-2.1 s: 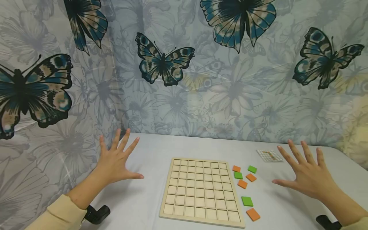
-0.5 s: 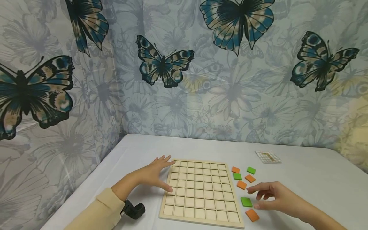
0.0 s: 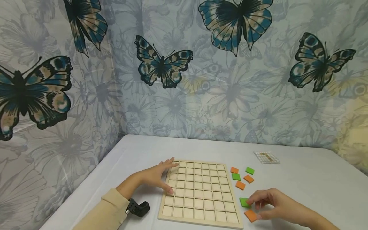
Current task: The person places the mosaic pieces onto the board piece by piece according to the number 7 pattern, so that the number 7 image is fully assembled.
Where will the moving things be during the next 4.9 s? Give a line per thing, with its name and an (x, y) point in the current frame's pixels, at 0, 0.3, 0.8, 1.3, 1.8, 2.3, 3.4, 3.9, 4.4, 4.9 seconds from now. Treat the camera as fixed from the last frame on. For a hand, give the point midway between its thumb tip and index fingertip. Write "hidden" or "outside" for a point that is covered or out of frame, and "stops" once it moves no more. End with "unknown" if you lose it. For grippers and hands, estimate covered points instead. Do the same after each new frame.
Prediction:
orange square tile: (251, 215) (251, 215) (251, 216) (252, 217) (252, 217) (251, 214) (235, 197) (227, 188) (217, 181) (206, 175)
right hand: (257, 211) (258, 214) (259, 217) (261, 218) (262, 218) (260, 216) (243, 198) (234, 190) (223, 182) (212, 177)

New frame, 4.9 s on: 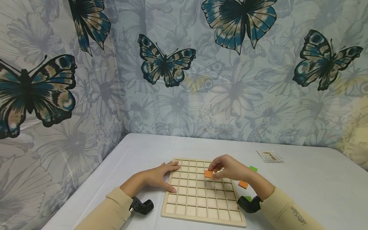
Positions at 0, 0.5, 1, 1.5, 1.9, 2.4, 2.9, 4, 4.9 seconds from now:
orange square tile: (209, 174) (198, 169) (194, 166) (193, 167) stops
right hand: (215, 176) (205, 171) (200, 168) (199, 168) (198, 169) (199, 170) (199, 170) (198, 169) (210, 167)

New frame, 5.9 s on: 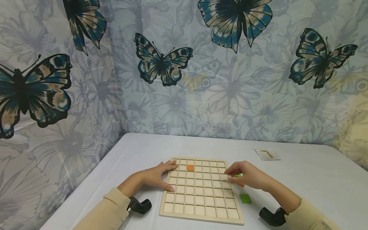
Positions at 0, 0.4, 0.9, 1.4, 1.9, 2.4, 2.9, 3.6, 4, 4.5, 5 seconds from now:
green square tile: (246, 199) (246, 199) (246, 199) (246, 199) (245, 198) (245, 199) (245, 199) (243, 194) (241, 189) (231, 179) (219, 173)
right hand: (230, 179) (238, 186) (244, 192) (248, 198) (250, 201) (251, 202) (252, 201) (250, 196) (247, 191) (237, 182) (225, 176)

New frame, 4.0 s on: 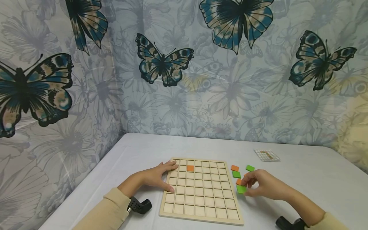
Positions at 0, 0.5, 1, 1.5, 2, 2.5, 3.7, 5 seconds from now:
green square tile: (241, 190) (231, 179) (220, 174) (213, 168) (206, 164) (202, 164) (199, 168) (198, 168)
right hand: (247, 192) (237, 182) (225, 176) (217, 170) (212, 166) (208, 165) (204, 169) (203, 169)

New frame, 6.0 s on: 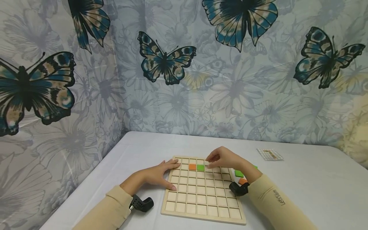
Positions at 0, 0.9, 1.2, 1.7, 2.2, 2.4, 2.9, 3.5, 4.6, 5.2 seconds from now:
right hand: (212, 165) (232, 174) (240, 177) (247, 184) (250, 185) (250, 185) (251, 186) (250, 186) (250, 187) (246, 181)

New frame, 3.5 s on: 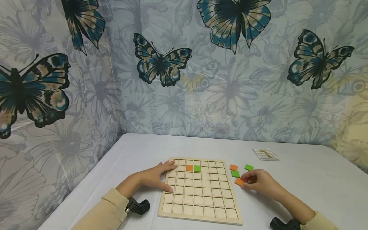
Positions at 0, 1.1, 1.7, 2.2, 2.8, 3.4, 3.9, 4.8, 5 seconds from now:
orange square tile: (240, 182) (238, 183) (235, 177) (229, 174) (222, 171) (216, 168) (209, 165) (204, 163) (204, 163)
right hand: (246, 186) (246, 186) (242, 180) (235, 175) (227, 172) (221, 169) (214, 166) (210, 163) (211, 165)

